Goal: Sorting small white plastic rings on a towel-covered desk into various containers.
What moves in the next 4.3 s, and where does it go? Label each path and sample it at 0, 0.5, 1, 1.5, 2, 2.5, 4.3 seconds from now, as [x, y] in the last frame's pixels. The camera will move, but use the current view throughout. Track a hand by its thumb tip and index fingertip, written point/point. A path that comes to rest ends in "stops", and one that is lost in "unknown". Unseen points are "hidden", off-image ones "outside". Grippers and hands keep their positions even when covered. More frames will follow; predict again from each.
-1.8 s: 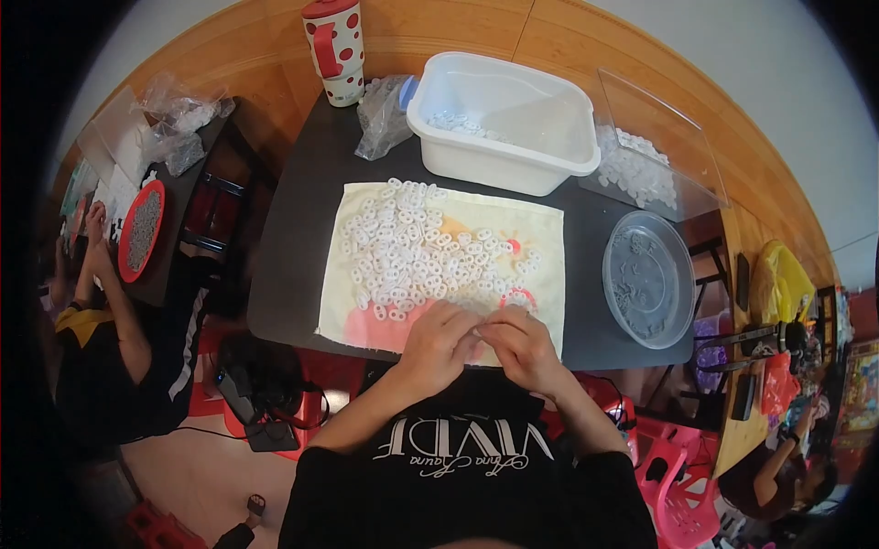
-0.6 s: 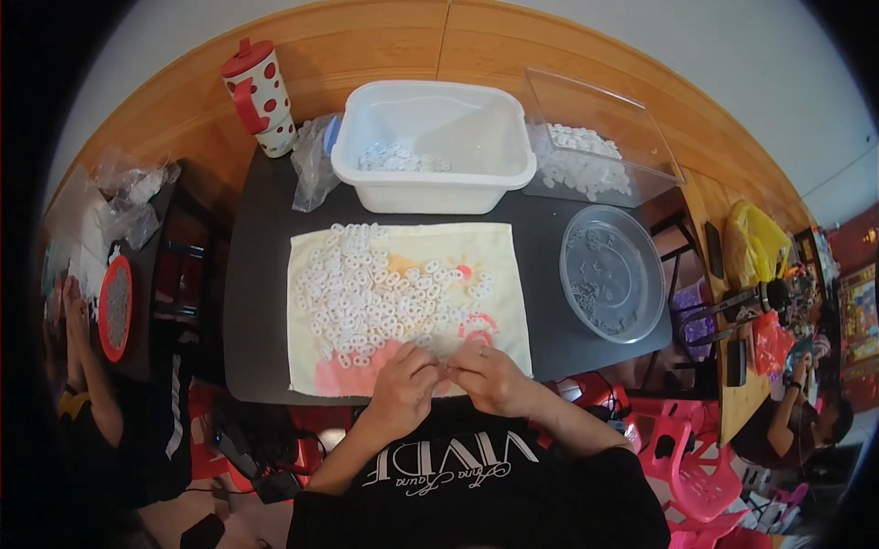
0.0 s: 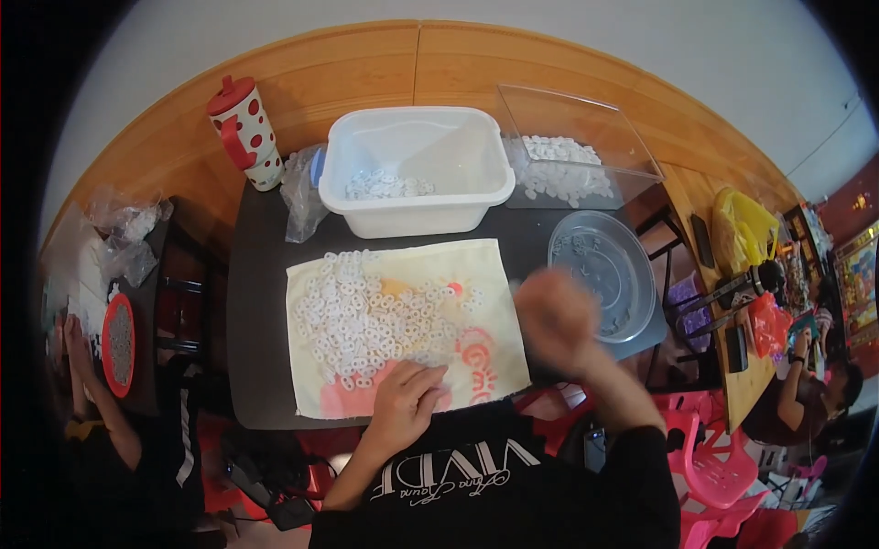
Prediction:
small white plastic ring: hidden hidden hidden hidden [483, 352] [449, 369] [445, 369]
left hand: [437, 389]/[442, 371] [442, 391]/[447, 377] [417, 368]/[414, 356] [420, 368]/[422, 350] [411, 361]/[416, 345] [441, 377]/[444, 366] [436, 379]/[441, 362]
right hand: [527, 304]/[522, 298] [464, 338]/[450, 332] [447, 318]/[444, 310] [467, 337]/[464, 334] [487, 359]/[479, 349] [470, 369]/[467, 360] [454, 365]/[452, 365]

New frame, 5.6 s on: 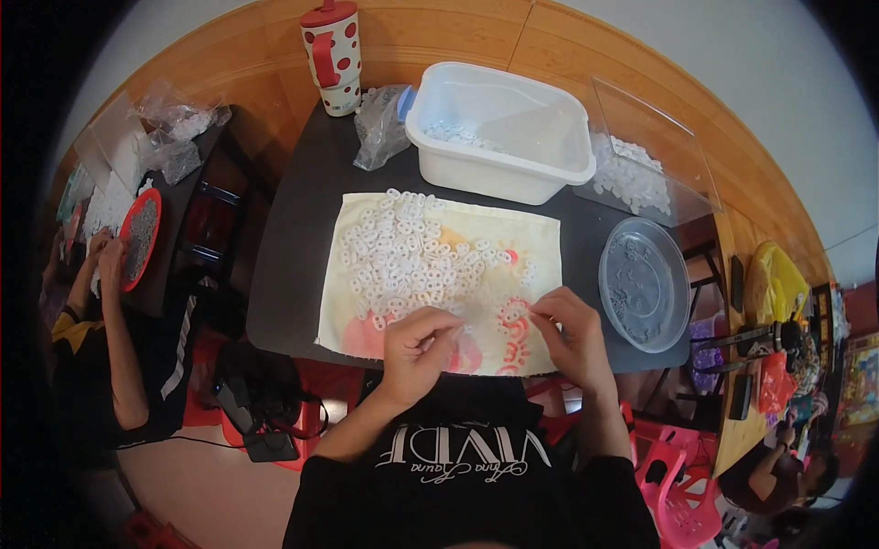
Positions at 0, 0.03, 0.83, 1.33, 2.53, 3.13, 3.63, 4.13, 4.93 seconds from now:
small white plastic ring: [463, 327] [460, 324] [463, 325] [465, 328] [478, 338] stops
small white plastic ring: hidden hidden hidden hidden [487, 319] [481, 326] [477, 331] stops
left hand: [457, 334]/[463, 323] [454, 333]/[460, 323] [452, 331]/[456, 322] [454, 333]/[463, 316] [470, 347]/[479, 316] [467, 346]/[476, 316] [467, 344]/[474, 319] [462, 343]/[473, 327] [460, 347]/[471, 332]
right hand: [537, 318]/[534, 313] [537, 320]/[534, 314] [508, 341]/[503, 333] [513, 348]/[507, 338] [494, 326]/[494, 319] [490, 329]/[490, 324] [487, 339]/[486, 331] [485, 339]/[482, 332] [485, 347]/[481, 342]

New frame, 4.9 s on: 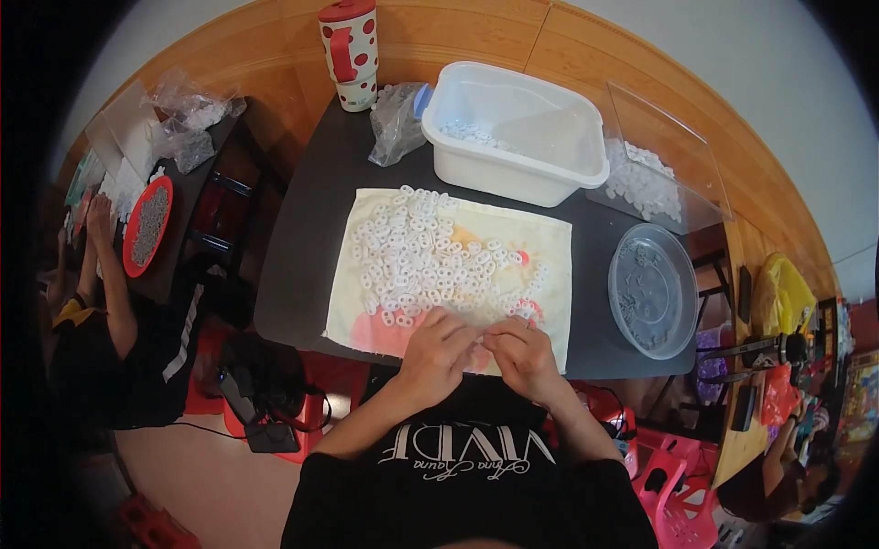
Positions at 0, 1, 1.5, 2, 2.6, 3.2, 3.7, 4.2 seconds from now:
left hand: [467, 346]/[479, 331] [460, 356]/[469, 346] [460, 353]/[474, 337] outside outside [479, 330]/[489, 310] [484, 341]/[489, 330] [482, 324]/[489, 310]
right hand: [492, 347]/[489, 342] [493, 368]/[484, 354] [491, 365]/[485, 358] [679, 172]/[682, 166] [512, 294]/[506, 282] [500, 328]/[499, 321] [657, 292]/[657, 283] [648, 287]/[643, 282]

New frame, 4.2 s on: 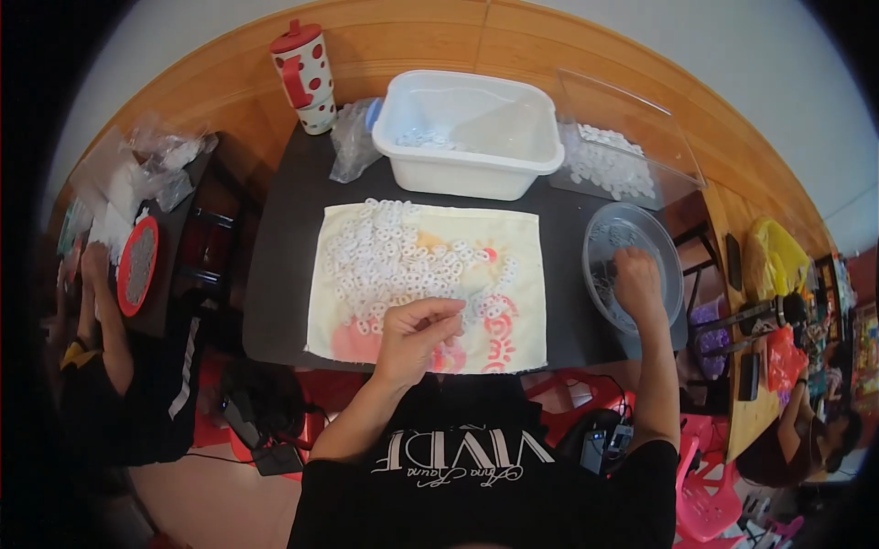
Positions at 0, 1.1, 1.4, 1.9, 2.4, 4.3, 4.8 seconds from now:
small white plastic ring: [463, 312] [460, 329] [460, 329] [460, 330] [450, 324] [455, 319] [467, 319]
small white plastic ring: hidden hidden hidden hidden hidden [508, 276] [482, 297]
left hand: [456, 322]/[460, 308] [450, 334]/[457, 322] [453, 333]/[457, 325] [450, 335]/[456, 326] [442, 330]/[448, 319] [448, 328]/[454, 313] [459, 323]/[464, 305]
right hand: [626, 267]/[620, 262] [471, 327]/[470, 326] [473, 327]/[471, 326] [467, 329]/[466, 328] [521, 305]/[519, 299] [510, 281]/[508, 273] [490, 296]/[481, 287]

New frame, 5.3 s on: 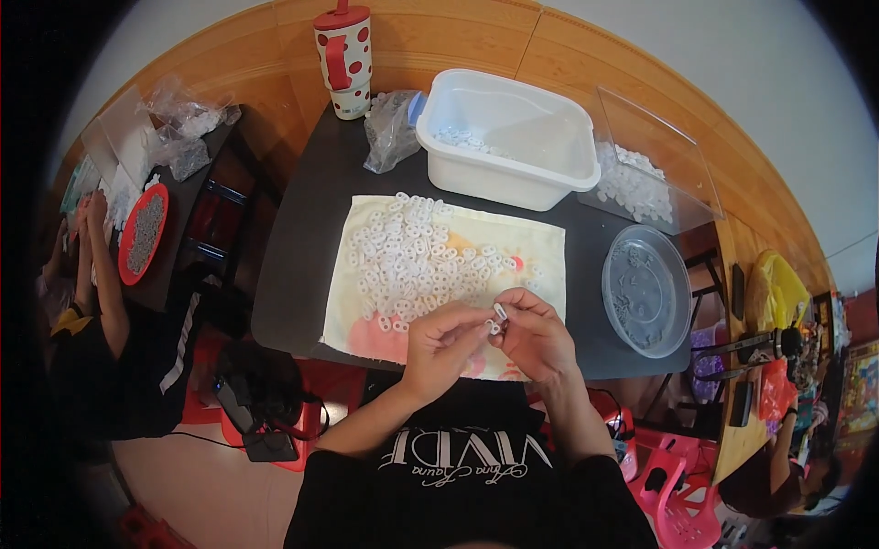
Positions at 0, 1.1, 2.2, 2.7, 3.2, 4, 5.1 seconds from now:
small white plastic ring: [493, 328] [493, 332] [487, 335] [470, 342] hidden hidden hidden
small white plastic ring: [500, 312] [508, 316] [488, 326] [471, 340] hidden hidden hidden
left hand: [486, 331]/[495, 312] [484, 337]/[491, 318] [477, 339]/[484, 319] [461, 348]/[471, 329] [454, 352]/[462, 343] [448, 359]/[458, 352] [461, 355]/[468, 340]
right hand: [512, 306]/[502, 299] [514, 313]/[506, 303] [495, 335]/[491, 322] [483, 347]/[477, 340] [480, 355]/[475, 348] [484, 370]/[476, 359] [522, 314]/[518, 302]

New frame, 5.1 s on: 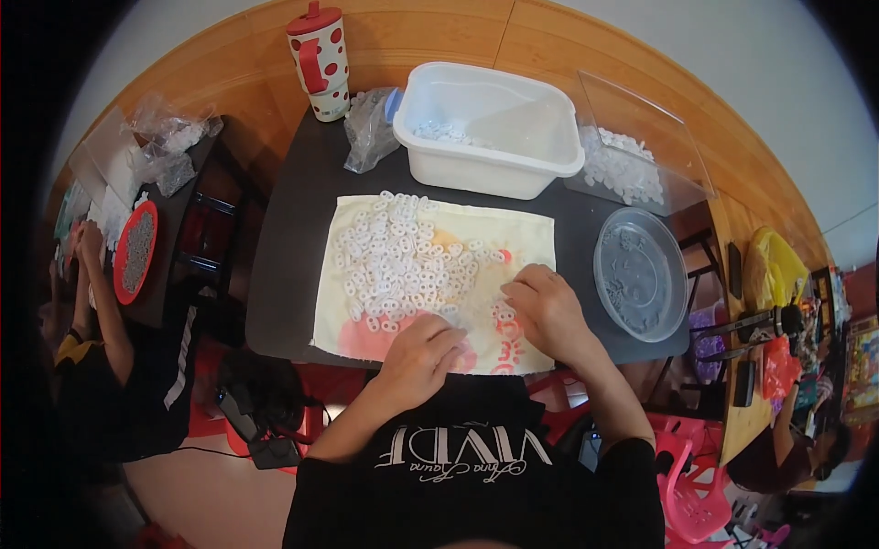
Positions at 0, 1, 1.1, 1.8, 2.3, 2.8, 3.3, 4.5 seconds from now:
small white plastic ring: hidden hidden hidden hidden [512, 324] [487, 305] [485, 309] [491, 316]
left hand: [456, 350]/[462, 335] [495, 327]/[499, 314] [495, 327]/[499, 314] [477, 316]/[489, 297] [496, 330]/[506, 316] [482, 315]/[492, 305] [480, 311]/[485, 308] [484, 317]/[486, 311]
right hand: [515, 305]/[510, 294] [505, 302]/[505, 289] [505, 302]/[505, 288] [518, 304]/[514, 293] [541, 318]/[541, 313] [617, 262]/[614, 254] [580, 289]/[580, 285] [501, 321]/[500, 314]

